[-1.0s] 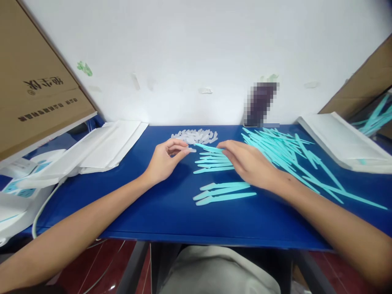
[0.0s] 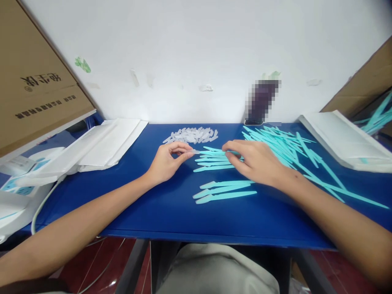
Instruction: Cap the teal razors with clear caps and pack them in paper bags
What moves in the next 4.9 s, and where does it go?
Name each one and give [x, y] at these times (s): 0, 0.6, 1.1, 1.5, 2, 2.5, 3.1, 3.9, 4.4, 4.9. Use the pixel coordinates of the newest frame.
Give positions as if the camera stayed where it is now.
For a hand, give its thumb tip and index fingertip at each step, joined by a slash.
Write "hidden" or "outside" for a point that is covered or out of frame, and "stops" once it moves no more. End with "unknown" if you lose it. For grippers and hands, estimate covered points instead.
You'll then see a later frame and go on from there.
teal razor: [216, 153] [213, 174] [216, 179] stops
teal razor: hidden hidden hidden [213, 164] [213, 167] [213, 155] [212, 155] [215, 173] stops
clear razor cap: [197, 152] [198, 175] [199, 181] [199, 181] [199, 181] [199, 181] [199, 181] hidden hidden hidden
clear razor cap: hidden [176, 145] [186, 153] [187, 159] [189, 156] [190, 152] [193, 154] [200, 174] stops
left hand: [195, 153]/[192, 152] [178, 147]/[180, 145] [184, 159]/[188, 157] [183, 161]/[193, 158] [182, 160]/[194, 161] [193, 153]/[187, 148] [194, 156]/[189, 142] unknown
right hand: [229, 153]/[223, 154] [218, 170]/[221, 176] [221, 168]/[221, 172] [225, 168]/[225, 173] [224, 167]/[224, 170] [223, 158]/[222, 160] [225, 159]/[221, 159] [226, 163]/[231, 168] stops

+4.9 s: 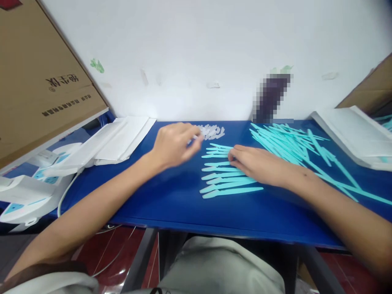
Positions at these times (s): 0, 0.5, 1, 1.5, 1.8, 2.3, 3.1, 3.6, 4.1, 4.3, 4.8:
teal razor: hidden [216, 156] [219, 157] [218, 160] [219, 161] [221, 164] stops
clear razor cap: hidden [188, 140] [203, 161] [204, 162] [207, 162] [206, 164] [206, 164] [206, 164] hidden hidden hidden
clear razor cap: hidden [200, 147] [200, 147] [200, 147] [200, 147] [198, 152] [202, 158] [205, 159] [204, 161] [207, 159] [202, 157]
right hand: [233, 162]/[235, 166] [230, 155]/[231, 159] [232, 154]/[233, 157] [230, 157]/[233, 161] [223, 161]/[226, 164] [231, 158]/[229, 161] [238, 157]/[232, 160] [238, 156]/[233, 161] [235, 156]/[229, 161] [231, 158]/[224, 160] [230, 155]/[230, 160]

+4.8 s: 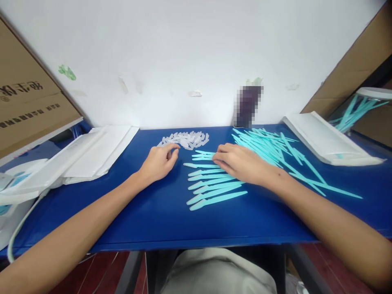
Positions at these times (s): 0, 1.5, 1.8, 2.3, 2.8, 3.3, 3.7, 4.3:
clear razor cap: [189, 165] [188, 165] [188, 172] [193, 164] [191, 165] [193, 167] [195, 166] [193, 172]
left hand: [179, 152]/[181, 152] [183, 157]/[184, 158] [183, 155]/[182, 157] [182, 160]/[189, 161] [186, 166]/[189, 167] [193, 167]/[188, 171] [193, 166]/[189, 168] [188, 157]/[190, 156]
right hand: [215, 162]/[216, 165] [216, 165]/[217, 167] [215, 167]/[217, 171] [218, 167]/[219, 170] [218, 161]/[220, 164] [220, 163]/[209, 163] [218, 163]/[222, 168] [212, 170]/[210, 170]

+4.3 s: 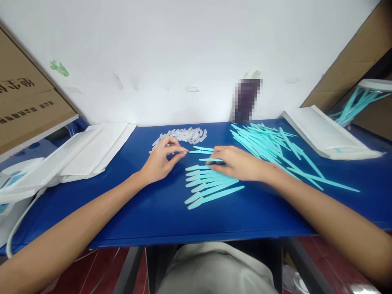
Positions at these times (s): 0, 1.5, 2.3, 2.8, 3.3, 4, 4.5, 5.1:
teal razor: [213, 160] [204, 152] [203, 152] [203, 158] [206, 163] stops
clear razor cap: [186, 151] [192, 155] [190, 153] [192, 158] [192, 162] stops
clear razor cap: hidden hidden hidden hidden [175, 154] [179, 157] [179, 152] [184, 152]
left hand: [185, 153]/[188, 152] [191, 155]/[191, 155] [188, 152]/[187, 152] [181, 152]/[184, 148] [177, 159]/[181, 155] [180, 157]/[185, 153] [180, 153]/[183, 151] [183, 154]/[187, 148]
right hand: [209, 166]/[208, 167] [207, 155]/[212, 159] [209, 154]/[213, 159] [206, 158]/[205, 160] [217, 153]/[215, 153] [219, 157]/[216, 155] [216, 150]/[211, 147] [213, 152]/[208, 153]

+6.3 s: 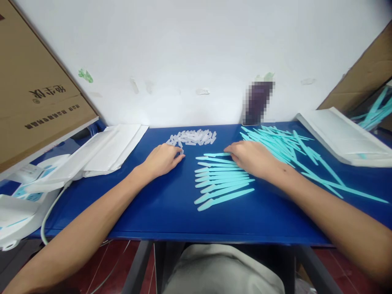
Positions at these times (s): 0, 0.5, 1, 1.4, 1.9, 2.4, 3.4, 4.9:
white paper bag: [117, 146] [117, 146] [117, 146] [117, 146] [117, 146] [117, 146] [117, 146] [137, 159]
bunch of capped teal razors: hidden hidden hidden hidden [220, 181] [217, 186] [249, 135] [215, 170]
teal razor: [219, 154] [213, 154] [211, 151] [209, 156] [216, 157] hidden hidden hidden
clear razor cap: [182, 152] [186, 155] [195, 153] [201, 157] [205, 157] hidden hidden hidden
left hand: [183, 156]/[181, 156] [182, 157]/[184, 158] [190, 157]/[191, 157] [199, 158]/[200, 158] [185, 153]/[186, 150] [181, 146]/[181, 141] [136, 144]/[114, 128] [90, 129]/[102, 111]
right hand: [233, 154]/[225, 155] [225, 156]/[218, 156] [225, 152]/[218, 152] [220, 156]/[215, 158] [223, 150]/[216, 148] [225, 213]/[204, 164] [220, 147]/[229, 149] [214, 160]/[228, 167]

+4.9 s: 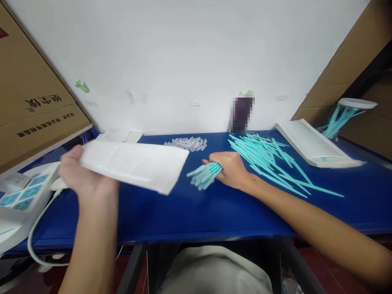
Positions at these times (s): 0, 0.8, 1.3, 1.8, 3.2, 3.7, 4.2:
white paper bag: [134, 164] [172, 156] [168, 146] [165, 138] [308, 140] [301, 143] [307, 142]
bunch of capped teal razors: [206, 174] [212, 154] hidden hidden hidden hidden hidden
left hand: [92, 138]/[102, 121] [135, 146]/[140, 147] [151, 160]/[156, 157] [155, 161]/[162, 152] unknown
right hand: [204, 164]/[217, 170] [214, 160]/[218, 163] unknown

